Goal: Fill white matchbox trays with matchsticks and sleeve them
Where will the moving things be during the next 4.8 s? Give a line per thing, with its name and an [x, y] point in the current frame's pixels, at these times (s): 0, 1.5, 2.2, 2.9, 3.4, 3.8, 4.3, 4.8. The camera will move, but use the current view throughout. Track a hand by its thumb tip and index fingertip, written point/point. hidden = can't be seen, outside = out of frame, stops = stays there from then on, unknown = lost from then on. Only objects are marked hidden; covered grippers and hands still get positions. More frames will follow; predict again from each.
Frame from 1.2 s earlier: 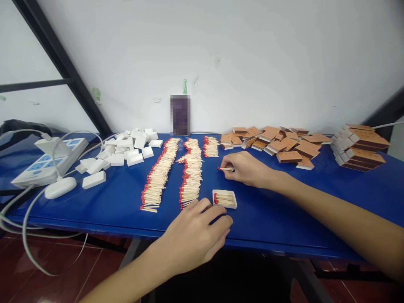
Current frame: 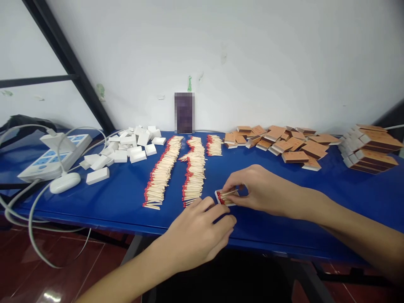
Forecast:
right hand: [227, 197]/[225, 201] [228, 189]/[226, 194] [231, 191]/[224, 192] [222, 191]/[222, 194] [222, 192]/[222, 194] [225, 195]/[223, 192] [229, 196]/[232, 195] [232, 197]/[231, 200]

